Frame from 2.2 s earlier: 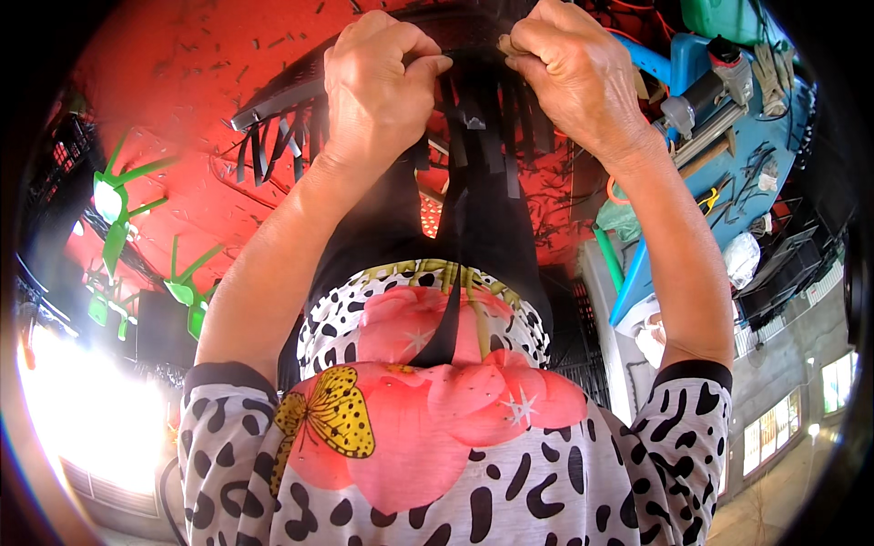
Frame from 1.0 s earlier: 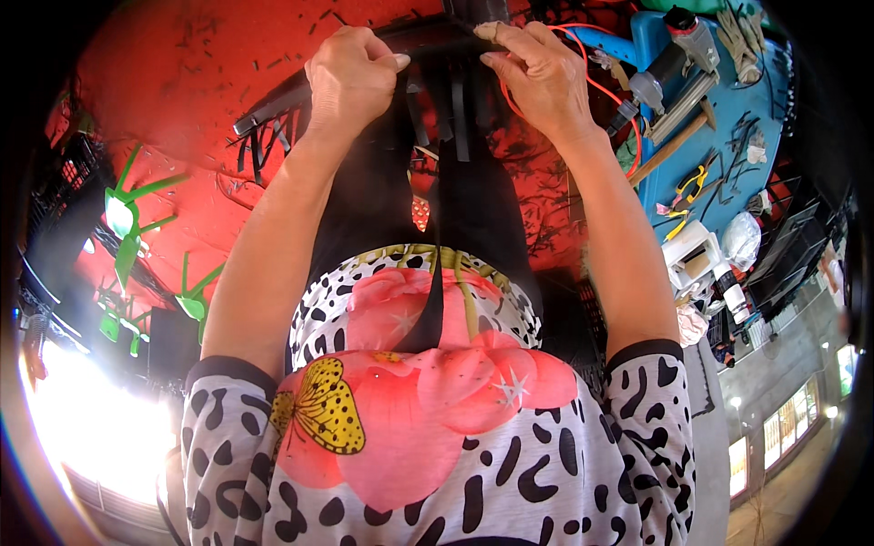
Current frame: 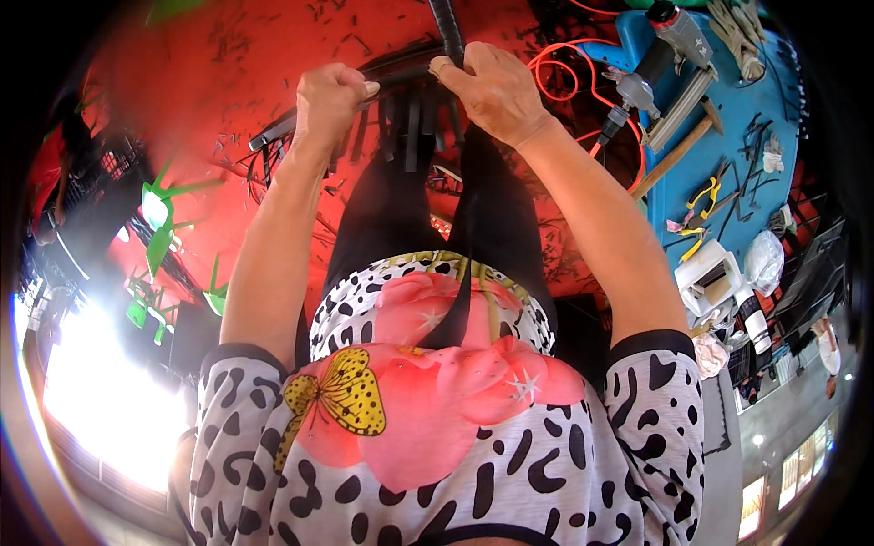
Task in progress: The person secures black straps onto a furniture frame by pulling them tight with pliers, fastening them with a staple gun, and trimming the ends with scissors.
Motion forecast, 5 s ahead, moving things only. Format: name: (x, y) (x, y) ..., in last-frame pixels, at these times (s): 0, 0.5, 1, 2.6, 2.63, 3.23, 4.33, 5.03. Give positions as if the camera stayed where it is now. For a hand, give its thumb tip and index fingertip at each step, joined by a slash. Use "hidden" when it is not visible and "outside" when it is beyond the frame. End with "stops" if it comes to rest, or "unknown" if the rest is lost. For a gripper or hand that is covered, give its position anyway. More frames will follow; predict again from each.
black woven furniture frame: (417, 57) (402, 64) (386, 66) (433, 51) (435, 52) (431, 48) (469, 48) (482, 49)
grey pneumatic staple gun: (662, 66) (662, 66) (662, 66) (662, 66) (662, 66) (692, 71) (539, 172) (557, 175)
left hand: (369, 80)/(359, 85) (358, 83)/(352, 87) (361, 81)/(352, 87) (397, 85)/(387, 84) (392, 86)/(383, 86) (380, 78)/(367, 83) (466, 88)/(459, 88) (480, 90)/(470, 95)
right hand: (456, 73)/(443, 62) (451, 77)/(433, 66) (429, 82)/(406, 69) (472, 75)/(474, 65) (495, 66)/(498, 49) (655, 55)/(681, 82) (616, 222)/(571, 130) (632, 225)/(588, 136)

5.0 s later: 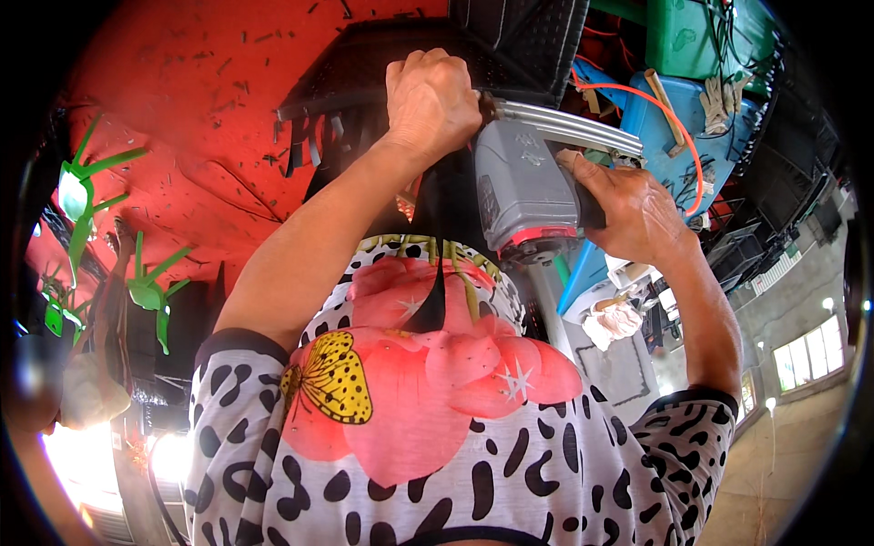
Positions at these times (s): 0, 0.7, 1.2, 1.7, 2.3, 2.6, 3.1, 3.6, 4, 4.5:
black woven furniture frame: (481, 48) (483, 49) (483, 47) (497, 48) (495, 44) (473, 44) (432, 29) (414, 1) outside (427, 12)
grey pneumatic staple gun: (537, 177) (541, 176) (538, 174) (548, 174) (543, 164) (585, 174) (592, 194) (625, 154) (623, 136) (639, 161)
left hand: (468, 85)/(457, 88) (465, 89)/(457, 89) (465, 89)/(454, 89) (471, 90)/(465, 91) (464, 78)/(453, 75) (435, 65)/(426, 63) (379, 49)/(365, 47) (357, 51)/(363, 26) (317, 53)/(319, 21) (311, 59)/(309, 42)
right hand: (589, 224)/(567, 148) (613, 210)/(571, 142) (608, 207)/(571, 139) (614, 210)/(582, 151) (594, 207)/(573, 143) (592, 224)/(599, 174) (574, 206)/(582, 193) (608, 132)/(617, 140) (617, 115)/(627, 133) (630, 148)/(648, 152)

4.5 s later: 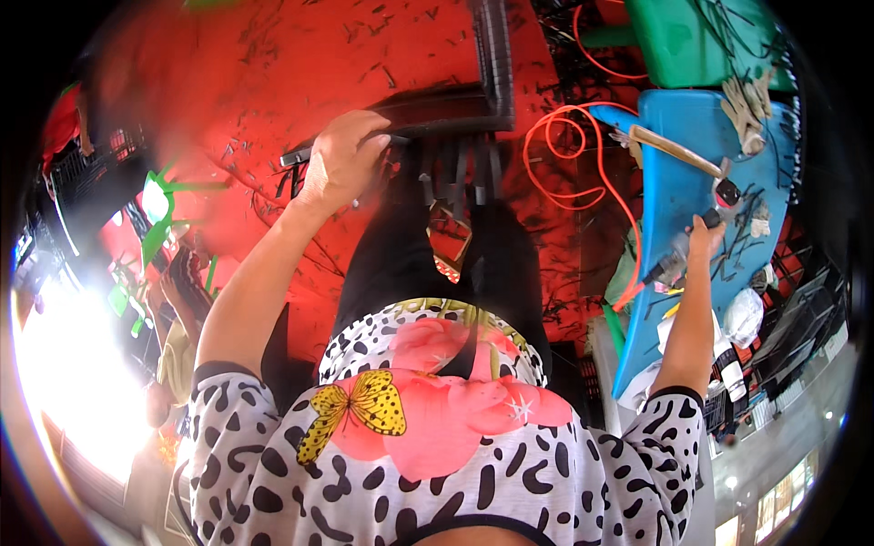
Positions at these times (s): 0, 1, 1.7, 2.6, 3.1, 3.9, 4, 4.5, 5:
black woven furniture frame: (485, 89) outside (466, 36) (506, 21) outside (507, 96) (509, 97) (513, 97) (501, 91)
yellow-handled pliers: (698, 290) (695, 304) (682, 322) (473, 173) (460, 185) (442, 190) (444, 191) (449, 187) (431, 166)
left hand: (383, 134)/(381, 117) (348, 123)/(341, 123) (375, 144)/(367, 128) (437, 134)/(430, 128) (435, 143)/(428, 134) (433, 132)/(426, 132) (433, 132)/(426, 132) (438, 130)/(436, 134) (426, 128)/(422, 134)
right hand: (695, 212)/(713, 214) (666, 295)/(676, 306) (676, 309)/(681, 310) (454, 182)/(460, 176) (441, 195)/(447, 196) (436, 202)/(438, 204) (437, 205)/(438, 204) (445, 204)/(441, 206) (436, 177)/(422, 183)

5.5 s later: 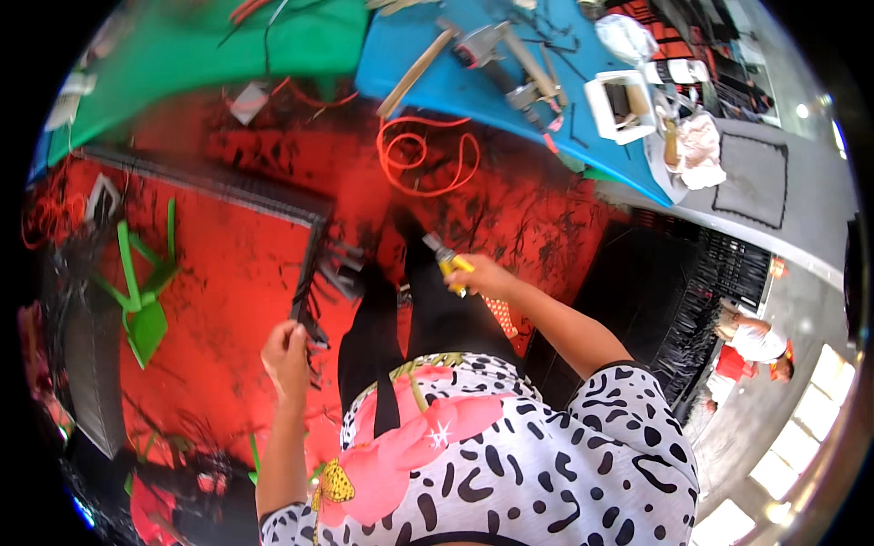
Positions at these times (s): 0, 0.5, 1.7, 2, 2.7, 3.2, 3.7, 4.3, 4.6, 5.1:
black woven furniture frame: (246, 198) (270, 208) hidden hidden hidden hidden (276, 265) stops
yellow-handled pliers: (451, 263) (555, 103) (558, 93) stops
left hand: (299, 328)/(304, 328) (384, 287)/(387, 287) (349, 144)/(350, 149) (369, 123)/(366, 127) (394, 133)/(393, 140) (365, 128)/(364, 137) (416, 217)/(415, 226) (416, 303)/(408, 302) (391, 275)/(379, 278) (396, 398)/(381, 402)
right hand: (449, 279)/(451, 278) (563, 108)/(584, 107) (587, 399)/(594, 401) (593, 387)/(597, 387) (594, 393)/(596, 393) (572, 405)/(574, 406) (590, 381)/(591, 377) (628, 324)/(628, 322) (610, 309)/(612, 302) (621, 253)/(620, 250)

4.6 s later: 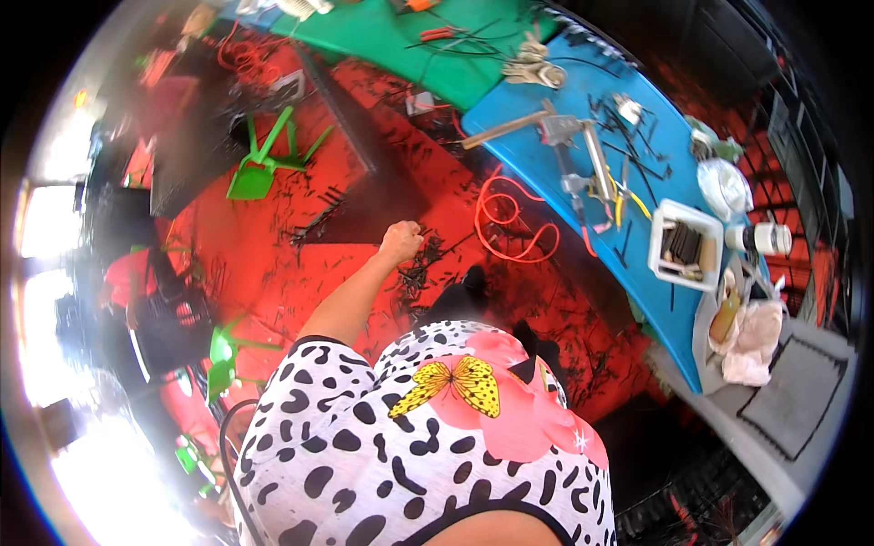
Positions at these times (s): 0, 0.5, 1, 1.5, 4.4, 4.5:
left hand: (419, 235)/(411, 233) (355, 315)/(346, 312) (366, 336)/(358, 332) (375, 326)/(372, 315) (427, 398)/(421, 391) (427, 398)/(421, 391)
right hand: (576, 434)/(582, 430) (625, 397)/(626, 395) (647, 384)/(647, 383) (613, 388)/(610, 378) (428, 398)/(427, 373) (429, 397)/(427, 371)

